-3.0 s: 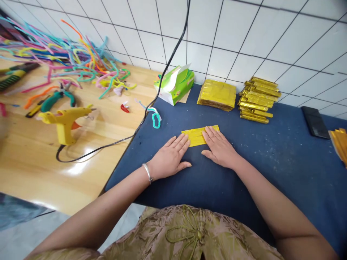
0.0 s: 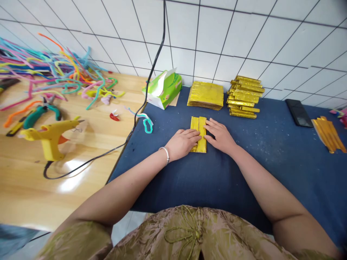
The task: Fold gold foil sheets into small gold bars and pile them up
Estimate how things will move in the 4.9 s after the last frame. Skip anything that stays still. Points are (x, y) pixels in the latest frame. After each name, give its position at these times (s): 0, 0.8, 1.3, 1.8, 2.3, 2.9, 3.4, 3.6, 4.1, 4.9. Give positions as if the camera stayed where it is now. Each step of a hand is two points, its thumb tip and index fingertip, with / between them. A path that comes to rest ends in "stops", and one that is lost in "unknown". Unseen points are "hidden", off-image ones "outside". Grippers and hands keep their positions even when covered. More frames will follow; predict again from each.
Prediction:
left hand: (196, 143)/(202, 138) (194, 146)/(201, 137) (195, 148)/(201, 138) (196, 149)/(202, 126) (195, 147)/(199, 121) (195, 151)/(202, 129) (194, 150)/(202, 130) (195, 151)/(202, 129) (196, 152)/(202, 137) (195, 158)/(201, 142)
right hand: (205, 137)/(202, 127) (202, 144)/(199, 130) (203, 148)/(200, 130) (203, 149)/(201, 126) (203, 149)/(200, 122) (204, 149)/(201, 121) (206, 151)/(203, 138) (208, 153)/(203, 144) (210, 156)/(204, 148) (209, 155)/(202, 147)

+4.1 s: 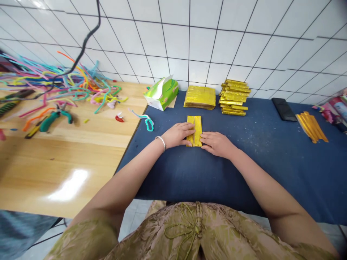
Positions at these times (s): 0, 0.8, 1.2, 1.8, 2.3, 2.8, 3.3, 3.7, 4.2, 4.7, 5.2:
left hand: (192, 144)/(197, 131) (191, 149)/(196, 136) (190, 149)/(196, 135) (187, 142)/(196, 135) (188, 144)/(194, 137) (189, 142)/(191, 139) (189, 137)/(191, 137) (189, 134)/(189, 137) (189, 134)/(188, 137) (189, 134)/(186, 137) (189, 135)/(187, 133)
right hand: (204, 147)/(199, 141) (203, 146)/(197, 140) (203, 145)/(198, 142) (202, 143)/(199, 139) (202, 143)/(198, 141) (202, 142)/(198, 140) (200, 138)/(198, 138) (199, 136)/(199, 137) (200, 135)/(200, 136) (200, 135)/(202, 136) (201, 135)/(201, 132)

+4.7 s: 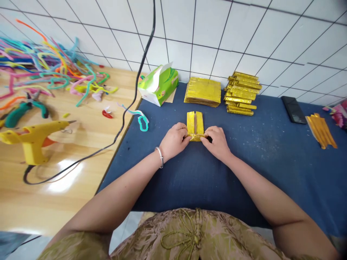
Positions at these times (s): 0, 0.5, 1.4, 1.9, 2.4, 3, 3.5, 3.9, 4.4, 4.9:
folded gold foil sheet: (195, 126) (195, 127) (198, 128) (203, 130) (200, 128) stops
left hand: (190, 137)/(187, 140) (190, 138)/(189, 135) (191, 141)/(194, 140) (192, 136)/(198, 132) (189, 118)/(198, 120) (187, 121)/(196, 119) (195, 131)/(196, 121) (194, 141)/(195, 121) (194, 140)/(195, 120) (198, 140)/(200, 123)
right hand: (203, 138)/(205, 139) (205, 138)/(205, 135) (200, 147)/(198, 143) (211, 137)/(208, 135) (205, 147)/(203, 146) (201, 125)/(196, 115) (201, 129)/(197, 116) unknown

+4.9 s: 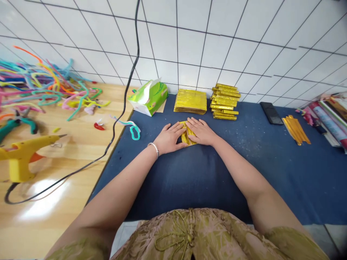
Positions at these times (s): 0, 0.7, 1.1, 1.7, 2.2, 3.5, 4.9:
folded gold foil sheet: (187, 134) (187, 133) (187, 133) (185, 133) (185, 132) (183, 130) (182, 126)
left hand: (187, 145)/(188, 129) (183, 143)/(186, 128) (184, 143)/(186, 130) (184, 147)/(187, 136) (184, 149)/(185, 132) (179, 146)/(183, 131) (179, 134)/(178, 137)

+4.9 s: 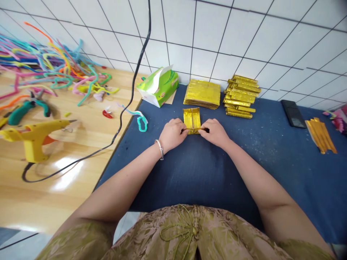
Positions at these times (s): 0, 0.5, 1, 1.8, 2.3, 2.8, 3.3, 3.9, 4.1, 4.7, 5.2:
left hand: (188, 130)/(186, 132) (187, 131)/(184, 133) (187, 132)/(189, 131) (188, 142)/(194, 139) (182, 142)/(192, 138) (193, 143)/(199, 141) (181, 124)/(185, 119) (185, 130)/(190, 127) (186, 131)/(190, 127) (185, 131)/(191, 125) (185, 132)/(190, 128)
right hand: (200, 131)/(203, 133) (200, 131)/(204, 133) (202, 132)/(204, 130) (194, 142)/(187, 129) (193, 149)/(191, 133) (200, 141)/(198, 131) (203, 139)/(197, 132) (204, 138)/(199, 130) (204, 137)/(200, 128) (200, 138)/(197, 125) (199, 143)/(196, 128)

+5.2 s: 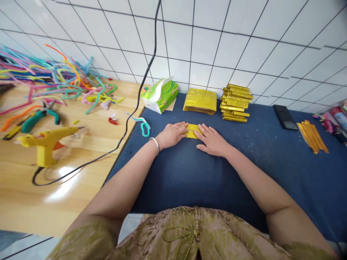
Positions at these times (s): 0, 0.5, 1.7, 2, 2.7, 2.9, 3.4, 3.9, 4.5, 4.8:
right hand: (198, 146)/(194, 132) (200, 142)/(194, 132) (201, 139)/(196, 131) (202, 139)/(198, 136) (202, 135)/(201, 137) (202, 134)/(202, 137) (201, 133)/(202, 135) (202, 134)/(203, 134) (203, 135)/(199, 135) (203, 137)/(199, 137)

